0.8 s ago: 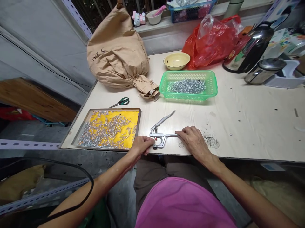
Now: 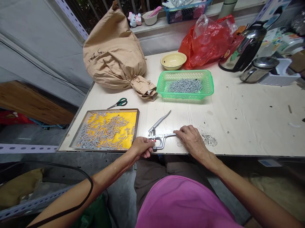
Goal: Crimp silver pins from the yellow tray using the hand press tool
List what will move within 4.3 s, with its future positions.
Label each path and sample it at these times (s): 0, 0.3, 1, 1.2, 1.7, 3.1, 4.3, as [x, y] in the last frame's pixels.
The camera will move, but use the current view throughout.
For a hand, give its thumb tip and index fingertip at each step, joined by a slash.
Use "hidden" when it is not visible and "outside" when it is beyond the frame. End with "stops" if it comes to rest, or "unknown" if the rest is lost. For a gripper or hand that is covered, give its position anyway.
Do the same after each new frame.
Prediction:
silver hand press tool: [161, 136] [161, 138] [162, 137] [162, 138] [165, 141] stops
right hand: [180, 135]/[175, 132] [177, 136]/[175, 134] [163, 121]/[162, 122] [165, 122]/[165, 124] [172, 124]/[170, 125] [172, 121]/[170, 121] [175, 121]/[171, 121]

